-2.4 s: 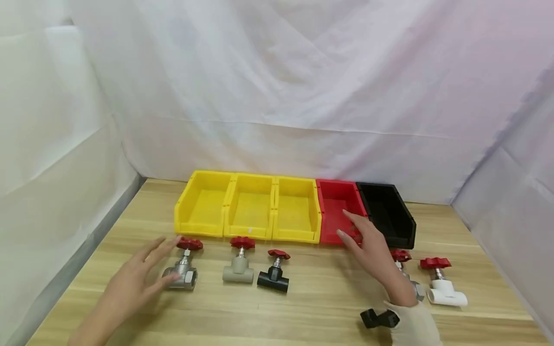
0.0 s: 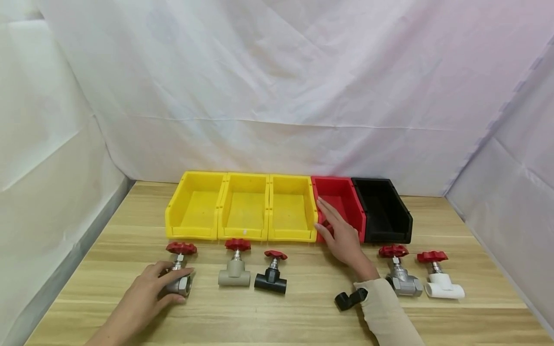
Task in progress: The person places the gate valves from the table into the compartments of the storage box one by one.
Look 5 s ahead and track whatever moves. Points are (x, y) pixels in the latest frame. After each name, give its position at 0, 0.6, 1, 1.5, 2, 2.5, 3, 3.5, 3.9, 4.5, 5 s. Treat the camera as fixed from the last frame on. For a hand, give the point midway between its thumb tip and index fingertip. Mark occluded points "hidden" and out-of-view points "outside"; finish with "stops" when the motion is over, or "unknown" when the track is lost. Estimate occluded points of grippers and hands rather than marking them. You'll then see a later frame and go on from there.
silver metal gate valve with red handwheel: (178, 272) (178, 270) (178, 271) (177, 271) (178, 271) (178, 271) (178, 271) (181, 271) (179, 267) (182, 247) (189, 230)
left hand: (186, 288) (186, 288) (186, 288) (186, 289) (187, 287) (188, 286) (188, 287) (189, 288) (186, 286) (193, 264) (195, 247)

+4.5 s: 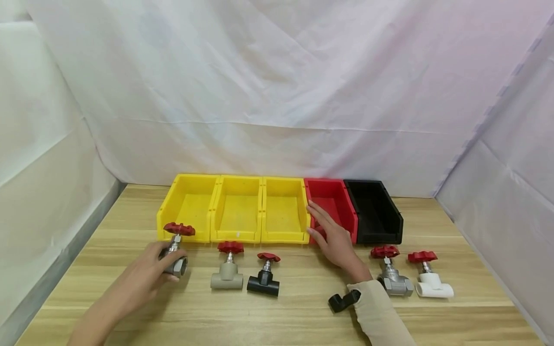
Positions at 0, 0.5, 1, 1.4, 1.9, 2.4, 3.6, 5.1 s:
silver metal gate valve with red handwheel: (174, 250) (180, 233) (186, 214) (189, 206) (193, 206) stops
left hand: (185, 267) (188, 250) (192, 231) (197, 221) (200, 219) stops

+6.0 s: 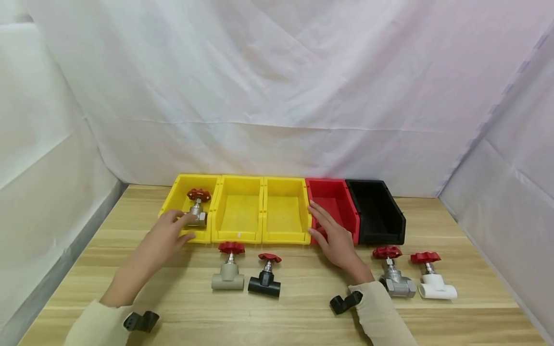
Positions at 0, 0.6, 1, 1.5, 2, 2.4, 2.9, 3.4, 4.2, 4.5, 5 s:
beige plastic gate valve with red handwheel: (229, 268) (229, 268) (229, 268) (229, 268) (230, 268) (230, 268) (231, 268) (230, 268) (229, 265) (229, 256) (234, 240)
left hand: (194, 229) (210, 251) (218, 261) (229, 269) (238, 277) (239, 284) (238, 286) (238, 286) (236, 282) (236, 273) (241, 256)

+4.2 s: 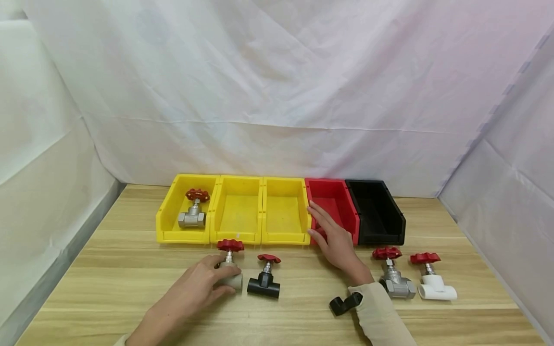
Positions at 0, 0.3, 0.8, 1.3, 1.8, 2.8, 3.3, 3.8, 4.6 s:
beige plastic gate valve with red handwheel: (228, 266) (228, 257) (233, 240) (237, 223) (240, 216) (242, 207) (242, 210) stops
left hand: (235, 283) (235, 274) (240, 258) (247, 240) (249, 230) (249, 219) stops

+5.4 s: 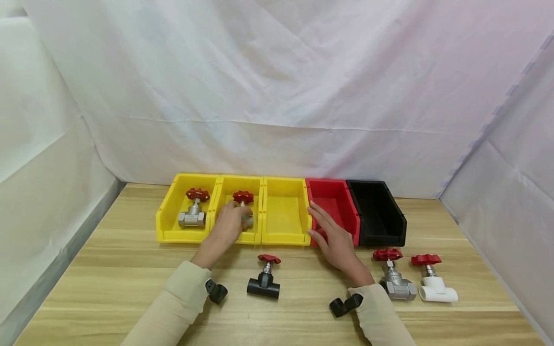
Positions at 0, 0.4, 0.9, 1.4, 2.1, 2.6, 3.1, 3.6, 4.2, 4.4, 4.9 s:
left hand: (246, 218) (242, 216) (223, 218) (218, 219) stops
right hand: (308, 223) (308, 222) (308, 223) (308, 223) (309, 223) (308, 223) (309, 221) (299, 226) (280, 248) (276, 257) (266, 270)

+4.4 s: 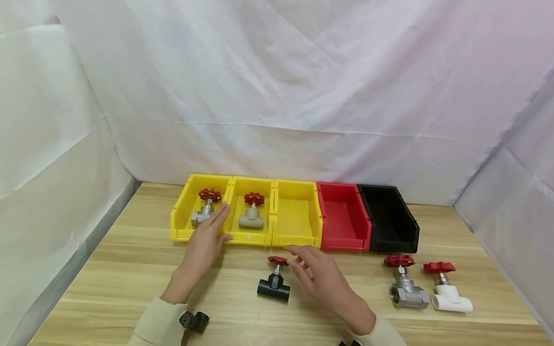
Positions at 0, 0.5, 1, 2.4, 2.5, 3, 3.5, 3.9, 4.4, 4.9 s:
right hand: (287, 259) (277, 271) (271, 280) (264, 294) (264, 294) (264, 292) (266, 292) (268, 289) (271, 288) (270, 294)

